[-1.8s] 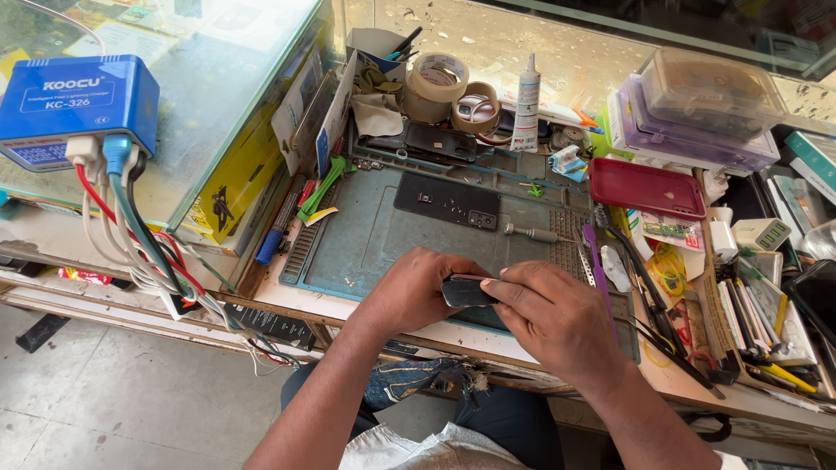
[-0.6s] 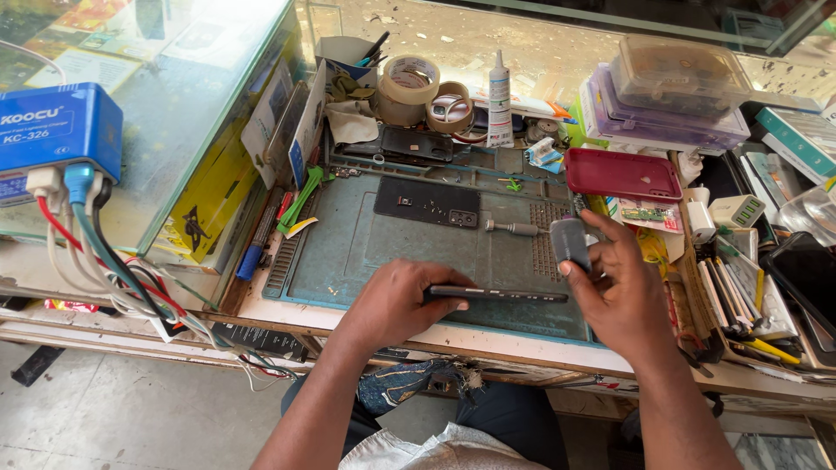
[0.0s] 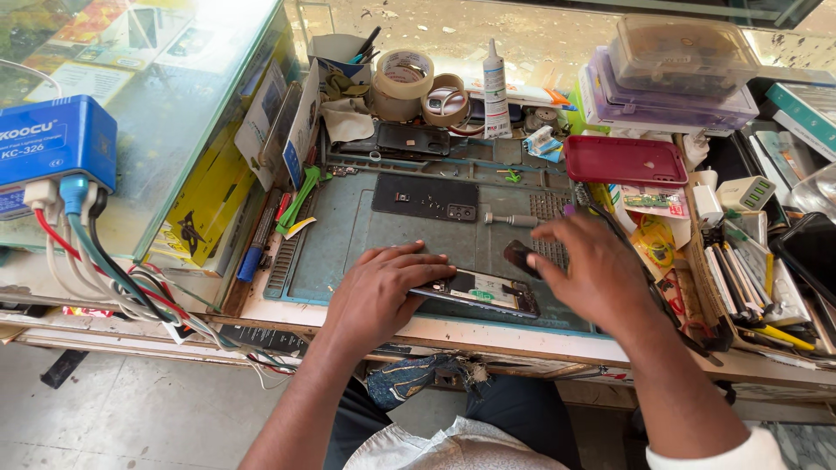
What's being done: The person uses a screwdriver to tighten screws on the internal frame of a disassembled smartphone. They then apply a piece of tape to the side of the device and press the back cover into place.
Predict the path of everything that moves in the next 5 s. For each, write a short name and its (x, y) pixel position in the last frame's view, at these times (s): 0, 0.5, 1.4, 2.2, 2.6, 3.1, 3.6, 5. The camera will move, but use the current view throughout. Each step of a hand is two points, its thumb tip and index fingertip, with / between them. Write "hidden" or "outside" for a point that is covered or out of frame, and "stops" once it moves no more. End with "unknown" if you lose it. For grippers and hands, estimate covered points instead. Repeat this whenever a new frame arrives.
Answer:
cream masking tape roll: (404, 72) (404, 72) (432, 109) (373, 446) (365, 430) (364, 427) (357, 433) (351, 422)
left hand: (423, 297)/(448, 267) (434, 322)/(447, 267) (421, 294)/(403, 234) (369, 462)/(371, 443) (363, 459)/(369, 441) (339, 459)/(357, 441) (342, 448)/(346, 412) (390, 459)/(378, 413)
right hand: (530, 261)/(539, 235) (430, 123)/(426, 85) (467, 127)/(466, 105) (390, 465)/(385, 417) (390, 443)/(375, 388) (392, 429)/(375, 381) (391, 451)/(388, 416) (392, 447)/(416, 439)

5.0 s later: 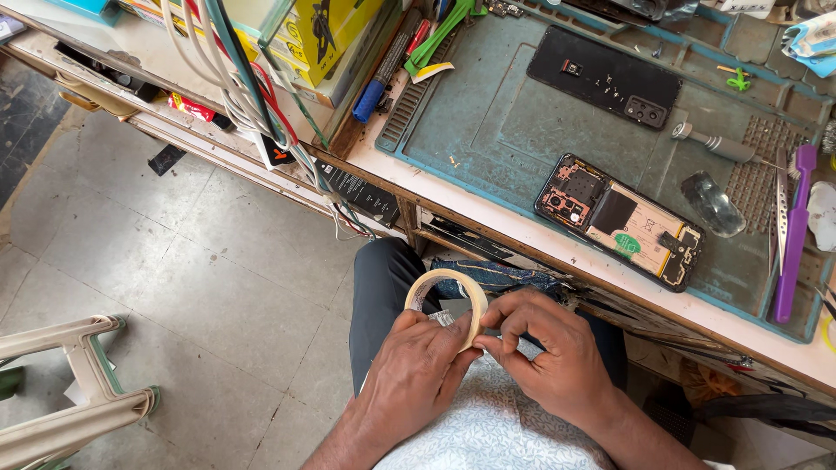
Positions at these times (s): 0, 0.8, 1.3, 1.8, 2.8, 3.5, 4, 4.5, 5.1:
cream masking tape roll: (445, 308) (445, 305) (445, 313) (432, 321) (442, 327) (440, 324) (454, 329) (407, 323) (463, 246)
small scrap of masking tape: hidden hidden hidden hidden hidden (461, 348) (467, 345) (510, 320) (548, 290)
left hand: (474, 356)/(476, 309) (475, 350)/(474, 310) (475, 363)/(475, 325) (453, 357)/(438, 360) (454, 354)/(456, 355) (448, 337)/(440, 351) (453, 336)/(443, 359) (390, 322)/(405, 339) (452, 276)/(460, 244)
right hand: (481, 346)/(511, 348) (488, 332)/(489, 310) (483, 333)/(493, 323) (487, 362)/(497, 345) (471, 344)/(476, 332) (471, 346)/(478, 340) (475, 354)/(482, 351) (524, 325)/(523, 321) (588, 323)/(587, 299)

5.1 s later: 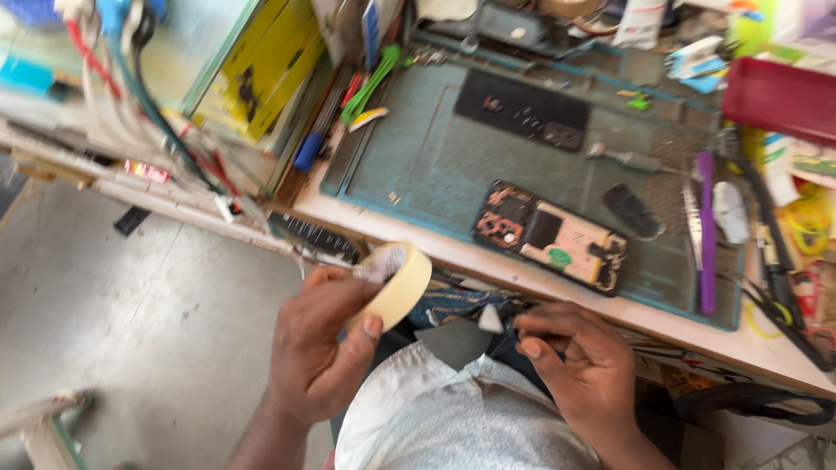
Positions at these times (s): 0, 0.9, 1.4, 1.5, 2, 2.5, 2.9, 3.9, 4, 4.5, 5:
cream masking tape roll: (389, 289) (441, 213) (472, 169) (479, 160) outside outside outside (383, 386) (384, 413) (335, 418) (328, 393)
right hand: (529, 346)/(526, 323) (630, 386)/(614, 373) (566, 387)/(557, 382) (544, 387)/(538, 379) (479, 366)/(474, 335) (462, 352)/(452, 335) (447, 344)/(433, 317) (420, 432)/(426, 406) (422, 440)/(425, 405) unknown

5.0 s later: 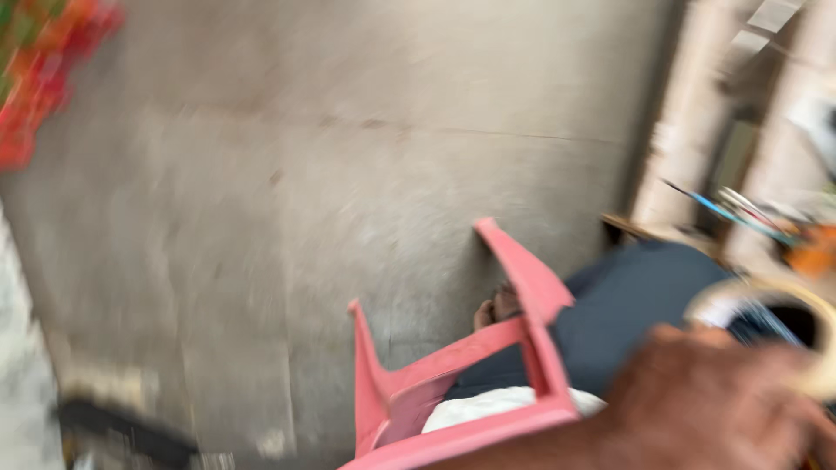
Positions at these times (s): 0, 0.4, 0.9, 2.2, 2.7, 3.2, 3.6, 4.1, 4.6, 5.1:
cream masking tape roll: (764, 333) (766, 369) (742, 425) outside (783, 464) (765, 438) (765, 437) (766, 439) (731, 430) (719, 425)
left hand: (801, 407)/(782, 374) (738, 405)/(775, 382) (697, 456)/(746, 440) outside outside outside/(781, 469) outside/(774, 456) outside/(781, 465) outside/(721, 454) outside/(711, 455)
right hand: (721, 356)/(800, 323) (737, 418)/(807, 428) outside outside outside outside outside outside outside (702, 466)/(703, 456)

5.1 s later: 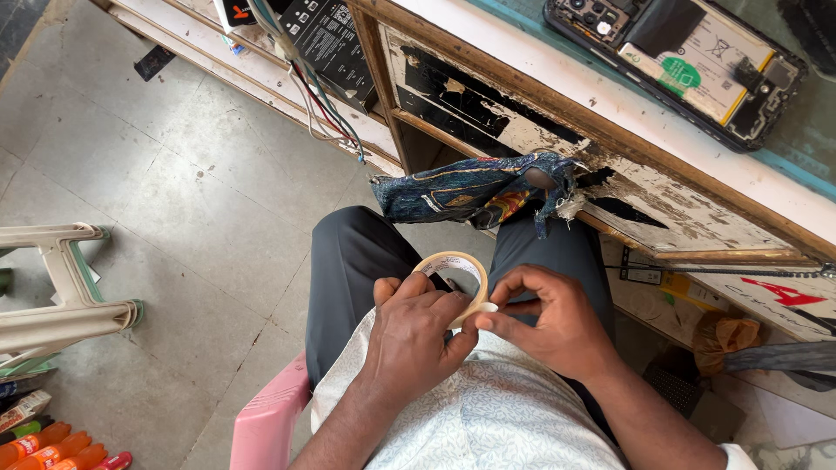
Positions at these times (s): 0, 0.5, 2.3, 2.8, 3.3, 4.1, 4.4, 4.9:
opened smartphone: (675, 52) (675, 52) (675, 52) (675, 52) (675, 52) (704, 15) (712, 13) (603, 152)
cream masking tape roll: (451, 287) (451, 289) (478, 49) outside outside outside stops
strip of masking tape: (483, 308) (478, 312) (584, 275) (697, 318) outside outside outside outside
left hand: (476, 319)/(465, 311) (469, 312)/(461, 313) (476, 117)/(456, 64) unknown
right hand: (483, 320)/(494, 308) (492, 316)/(492, 309) (605, 292)/(598, 276) (755, 343)/(726, 318) outside (747, 51)/outside (750, 53)/outside (640, 222)/outside

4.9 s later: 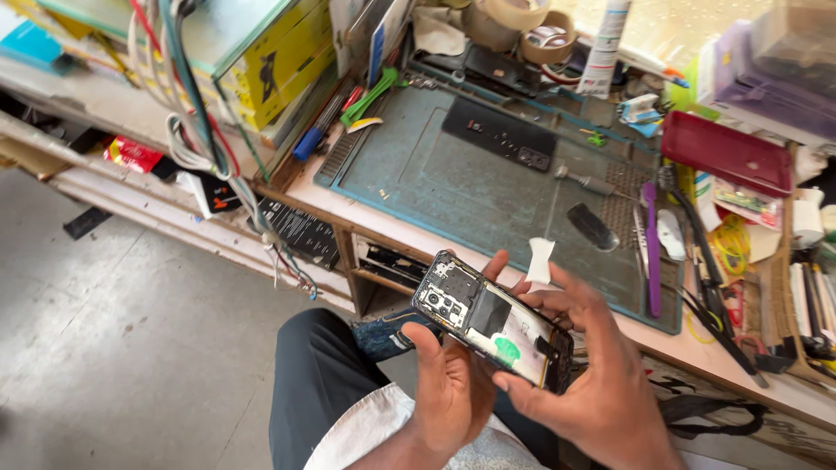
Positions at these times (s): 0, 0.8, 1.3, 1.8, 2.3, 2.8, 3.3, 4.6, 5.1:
opened smartphone: (491, 322) (515, 370) (514, 377) (512, 387) (513, 387) (514, 384) (514, 384) (509, 381) (504, 383)
strip of masking tape: (539, 260) (503, 358) (506, 364) (525, 380) (523, 377) (522, 371) (521, 369) (513, 365) (507, 360)
left hand: (404, 325)/(498, 268) (436, 338)/(518, 335) (459, 340)/(482, 305) (454, 348)/(479, 302) (486, 344)/(467, 307) (503, 349)/(466, 303) (504, 347)/(469, 304) (497, 346)/(462, 304) (488, 342)/(472, 302)
right hand: (505, 381)/(557, 265) (566, 375)/(559, 361) (522, 378)/(522, 357) (535, 380)/(539, 378) (533, 378)/(536, 376) (531, 374)/(534, 372) (529, 372)/(533, 371) (512, 385)/(528, 351) (507, 371)/(525, 341)

